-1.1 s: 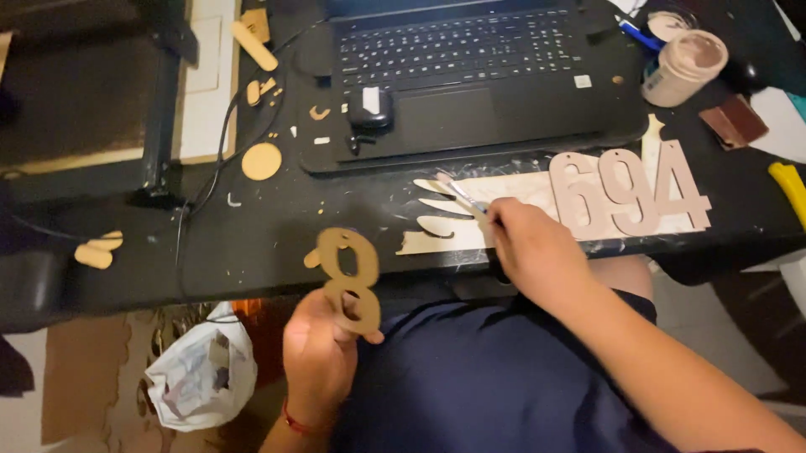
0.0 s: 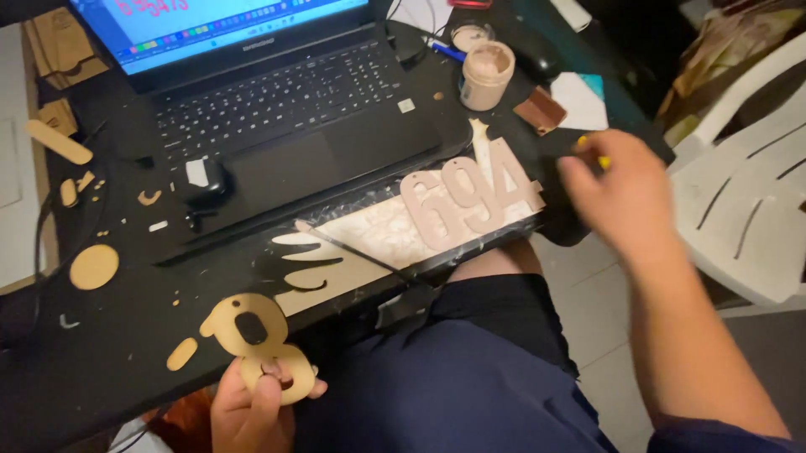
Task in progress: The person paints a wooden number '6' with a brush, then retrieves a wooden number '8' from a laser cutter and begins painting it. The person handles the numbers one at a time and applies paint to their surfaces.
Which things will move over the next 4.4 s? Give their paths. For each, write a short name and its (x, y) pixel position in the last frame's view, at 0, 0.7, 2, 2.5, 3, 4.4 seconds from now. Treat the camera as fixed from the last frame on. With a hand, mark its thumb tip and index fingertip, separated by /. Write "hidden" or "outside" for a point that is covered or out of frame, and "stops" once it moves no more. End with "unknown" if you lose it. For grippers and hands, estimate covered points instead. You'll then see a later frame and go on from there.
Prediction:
wooden number 8: (262, 349) (298, 348) (405, 293) (411, 318) (393, 335) (753, 288)
left hand: (277, 378)/(286, 375) (289, 360)/(306, 351) (390, 311)/(402, 307) (396, 331)/(404, 333) (378, 342)/(387, 360) (733, 268)/(709, 276)
right hand: (565, 162)/(576, 154) (637, 143)/(640, 135) (472, 259)/(459, 235) (438, 331)/(421, 308) (538, 121)/(560, 79) (751, 321)/(705, 278)

